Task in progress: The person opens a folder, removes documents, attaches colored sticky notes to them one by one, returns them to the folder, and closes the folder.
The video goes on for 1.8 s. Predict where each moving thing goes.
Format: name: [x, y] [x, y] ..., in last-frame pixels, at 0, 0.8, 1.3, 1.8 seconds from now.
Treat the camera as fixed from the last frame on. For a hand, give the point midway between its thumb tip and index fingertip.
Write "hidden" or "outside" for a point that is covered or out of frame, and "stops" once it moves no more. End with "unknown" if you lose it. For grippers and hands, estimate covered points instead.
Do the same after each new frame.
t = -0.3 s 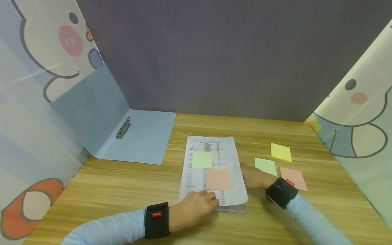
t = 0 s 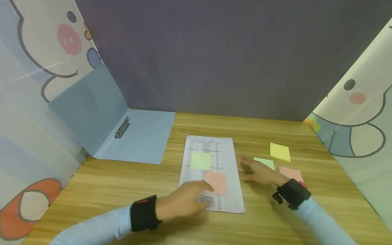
left hand: [209, 198] [184, 166] [182, 164] [133, 151]
right hand: [243, 171] [240, 170] [232, 173] [233, 172]

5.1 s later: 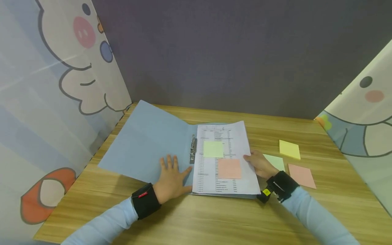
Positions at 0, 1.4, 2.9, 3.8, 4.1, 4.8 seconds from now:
left hand: [191, 181] [197, 187] [168, 166] [196, 137] [195, 140] [191, 161]
right hand: [245, 155] [244, 155] [231, 164] unknown

